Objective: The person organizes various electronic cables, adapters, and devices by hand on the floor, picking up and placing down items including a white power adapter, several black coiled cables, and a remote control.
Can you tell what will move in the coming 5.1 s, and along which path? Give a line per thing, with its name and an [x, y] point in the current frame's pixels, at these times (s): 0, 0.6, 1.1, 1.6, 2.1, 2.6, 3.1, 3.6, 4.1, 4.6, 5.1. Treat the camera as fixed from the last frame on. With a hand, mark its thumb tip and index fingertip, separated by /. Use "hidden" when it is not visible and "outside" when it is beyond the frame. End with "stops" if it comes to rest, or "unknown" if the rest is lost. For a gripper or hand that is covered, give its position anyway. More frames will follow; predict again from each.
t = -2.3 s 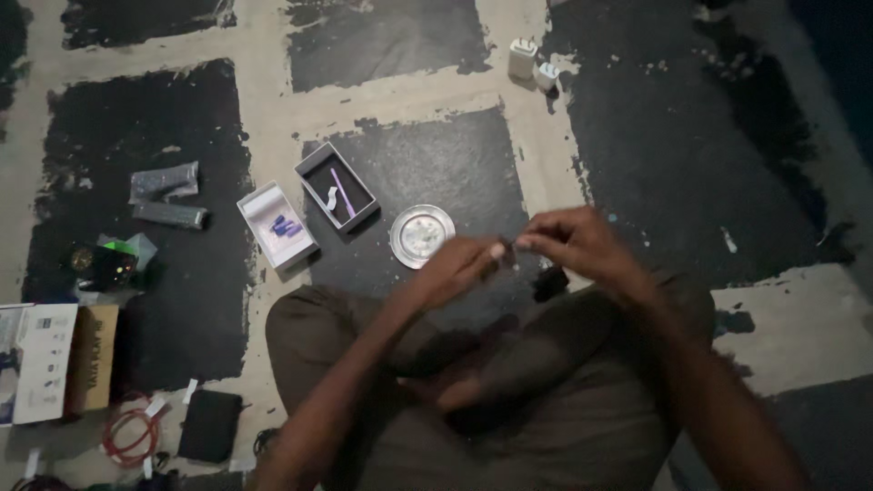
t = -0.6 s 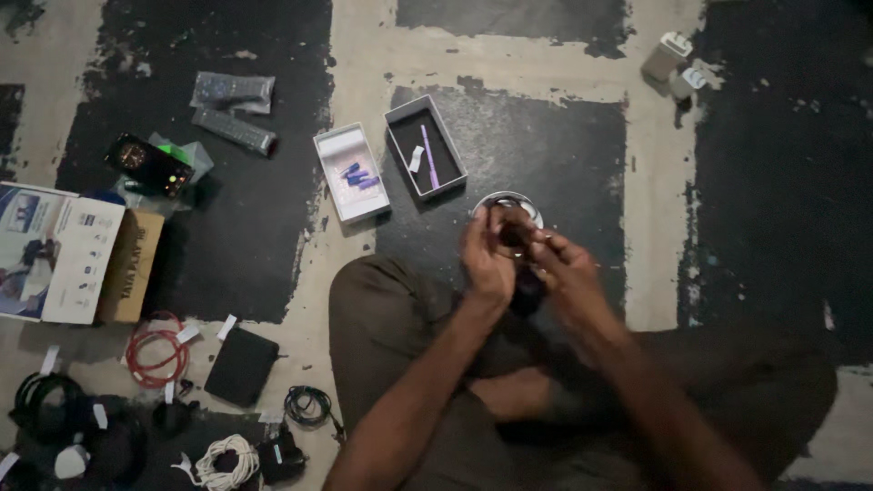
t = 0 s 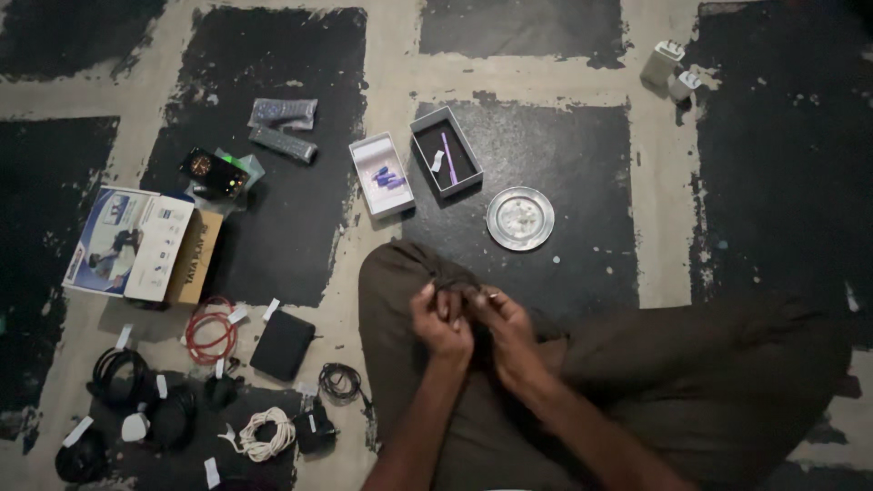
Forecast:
black power adapter with coiled cable: [457, 300] [452, 292] [455, 305] [458, 324] [461, 326] [447, 332] [456, 335] [457, 342] [456, 329] [460, 314] [482, 311]
white paper label: [438, 161] [438, 161] [438, 161] [438, 161] [438, 161] [438, 161] [438, 161] [438, 161] [438, 161] [435, 165] [477, 254]
left hand: [425, 288]/[434, 305] [410, 280]/[423, 310] [422, 282]/[437, 271] [452, 308]/[454, 299] [450, 309]/[457, 310] [438, 298]/[455, 314] [444, 318]/[457, 307] [442, 333]/[444, 326] [434, 329]/[433, 317] [447, 282]/[451, 282] [483, 263]/[481, 252]
right hand: [479, 302]/[474, 294] [456, 290]/[459, 279] [458, 291]/[455, 282] [464, 313]/[460, 300] [477, 311]/[474, 295] [464, 325]/[441, 297] [455, 318]/[451, 285] [448, 321]/[447, 296] [463, 175]/[466, 180] [455, 179]/[465, 169] [500, 262]/[502, 250]

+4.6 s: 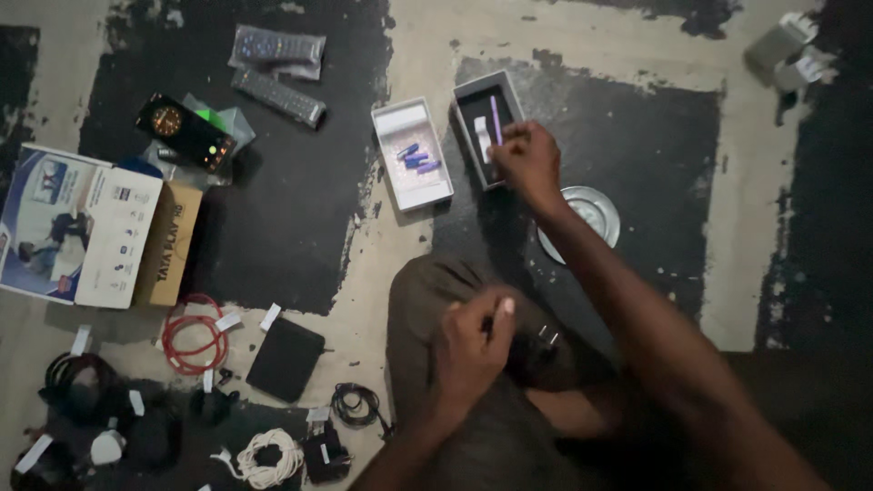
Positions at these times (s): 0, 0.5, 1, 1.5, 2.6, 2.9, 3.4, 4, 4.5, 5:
black power adapter with coiled cable: [525, 341] [546, 334] [530, 337] [532, 342] [533, 354] [536, 358] [539, 361] [537, 364] [537, 352] [540, 346]
white paper label: [483, 136] [559, 274] [552, 266] [554, 257] [558, 271] [575, 284] [575, 300] [581, 297] [583, 289] [588, 284]
left hand: [509, 300]/[510, 298] [553, 277]/[547, 261] [545, 274]/[544, 273] [546, 266]/[549, 268] [550, 278]/[551, 280] [561, 288]/[561, 293] [567, 301]/[569, 305] [567, 306]/[570, 303] [567, 300]/[568, 298] [574, 296]/[575, 294]
right hand: [493, 151]/[505, 138] [571, 275]/[576, 261] [577, 296]/[569, 280] [592, 241]/[578, 215] [587, 250]/[591, 232] [596, 297]/[606, 273] [591, 298]/[595, 288] [594, 290]/[617, 272] [588, 239]/[582, 217] [589, 238]/[570, 214]

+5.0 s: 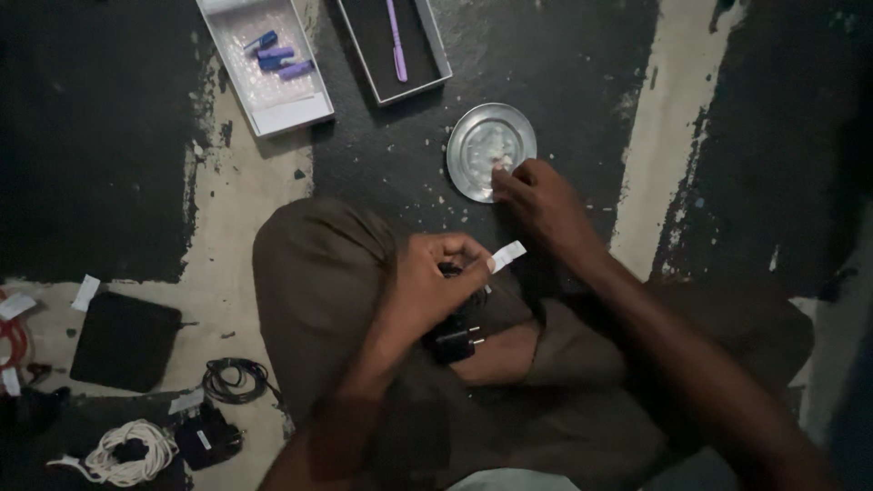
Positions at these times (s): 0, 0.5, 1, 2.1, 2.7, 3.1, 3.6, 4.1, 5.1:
black power adapter with coiled cable: [452, 322] [449, 335] [439, 337] [438, 339] [440, 340] [438, 343] [437, 334] [451, 316] [434, 304]
white paper label: [506, 255] [495, 255] [493, 268] [491, 279] [497, 280] [494, 284] [485, 255] [473, 248] [462, 325]
left hand: [491, 266]/[491, 264] [477, 263]/[476, 263] [476, 272]/[473, 274] [477, 284]/[477, 284] [480, 285]/[480, 284] [479, 289]/[481, 284] [469, 266]/[466, 268] [461, 259]/[465, 256] [419, 266]/[441, 261]
right hand: [508, 197]/[490, 170] [509, 218]/[517, 195] [505, 277]/[513, 256] [503, 277]/[510, 272] [508, 276]/[522, 272] [503, 286]/[538, 264] [542, 261]/[544, 264] [475, 295]/[498, 263] [484, 327]/[506, 308]

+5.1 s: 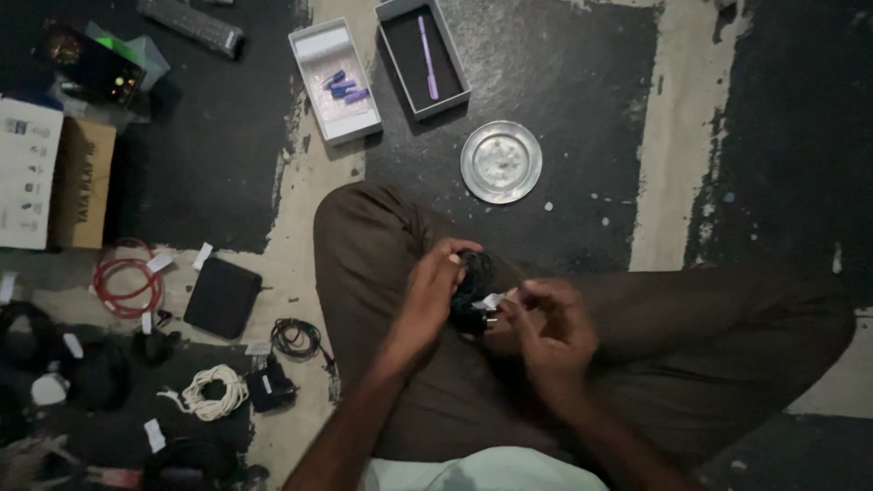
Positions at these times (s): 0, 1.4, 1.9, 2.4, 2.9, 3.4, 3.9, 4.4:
black power adapter with coiled cable: [471, 289] [469, 288] [477, 301] [474, 299] [479, 306] stops
white paper label: [495, 300] [487, 292] [502, 290] [499, 297] [505, 302] [502, 318] [502, 313] [517, 302]
left hand: [455, 254]/[476, 251] [469, 279]/[475, 256] [478, 287]/[486, 266] [479, 284]/[481, 271] [479, 281]/[467, 268] [480, 287]/[474, 293] [479, 289]/[490, 278] [481, 286]/[495, 280]
right hand: [516, 302]/[533, 282] [487, 284]/[497, 283] [495, 282]/[513, 269] [488, 283]/[504, 269] [487, 302]/[496, 270] [487, 316]/[500, 295] [488, 320]/[503, 289] [516, 303]/[520, 292]

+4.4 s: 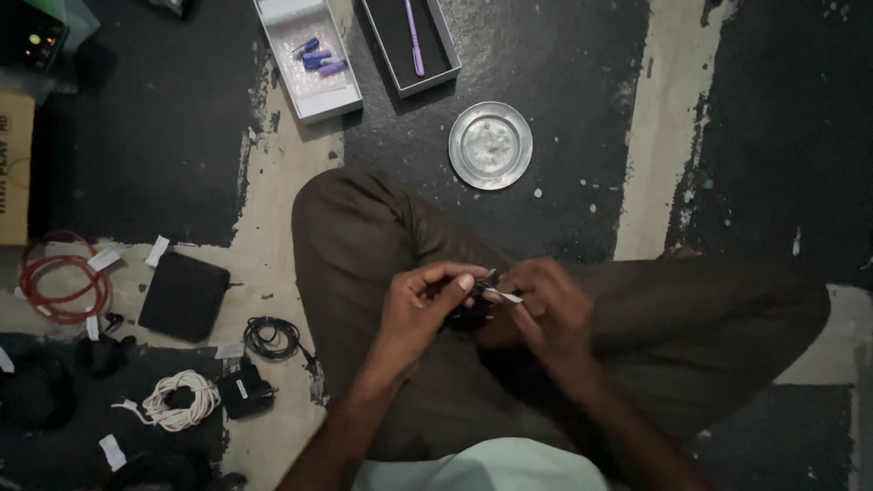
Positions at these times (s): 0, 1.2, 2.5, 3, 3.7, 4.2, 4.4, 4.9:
black power adapter with coiled cable: [471, 303] [468, 293] [450, 272] [461, 273] [461, 260] [465, 261] stops
white paper label: [506, 296] [514, 288] [500, 257] [510, 262] [510, 251] [513, 255] [510, 253] [515, 247]
left hand: [470, 280]/[484, 273] [505, 305]/[494, 281] [483, 270]/[470, 250] [492, 275]/[477, 254] [496, 258]/[480, 236] stops
right hand: [505, 297]/[509, 286] [516, 293]/[516, 273] [495, 265]/[517, 254] [503, 270]/[513, 224] [511, 260]/[519, 213] [507, 264]/[527, 197] [507, 268]/[524, 204] [507, 256]/[521, 196]

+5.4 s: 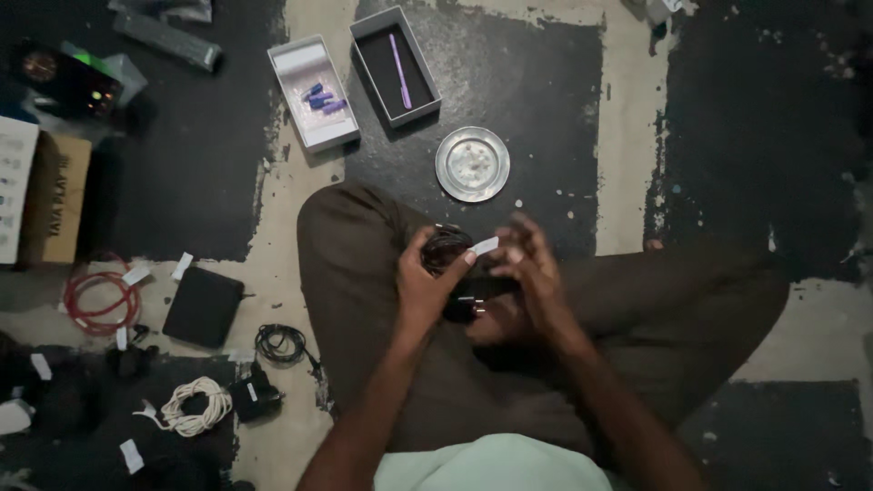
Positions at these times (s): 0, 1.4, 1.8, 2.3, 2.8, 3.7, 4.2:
black power adapter with coiled cable: [450, 266] [229, 266] [220, 274] [198, 258] stops
white paper label: [483, 247] [208, 230] [205, 239] [174, 225] stops
white box holding pen caps: [312, 93] [312, 93] [312, 93] [312, 93] [312, 93] [312, 93] [317, 133]
open box with black interior: [396, 67] [396, 67] [396, 67] [396, 67] [396, 67] [396, 67] [384, 103]
left hand: [472, 254]/[455, 235] [205, 263]/[188, 258] [201, 274]/[177, 272] [277, 225]/[272, 210] [470, 105]/[459, 101] [413, 149]/[399, 146] [302, 155]/[291, 151]
right hand: [506, 261]/[513, 221] [260, 275]/[265, 231] [248, 254]/[260, 243] [461, 170]/[462, 205] [625, 92]/[639, 91] [525, 156]/[525, 147] [411, 121]/[417, 109]

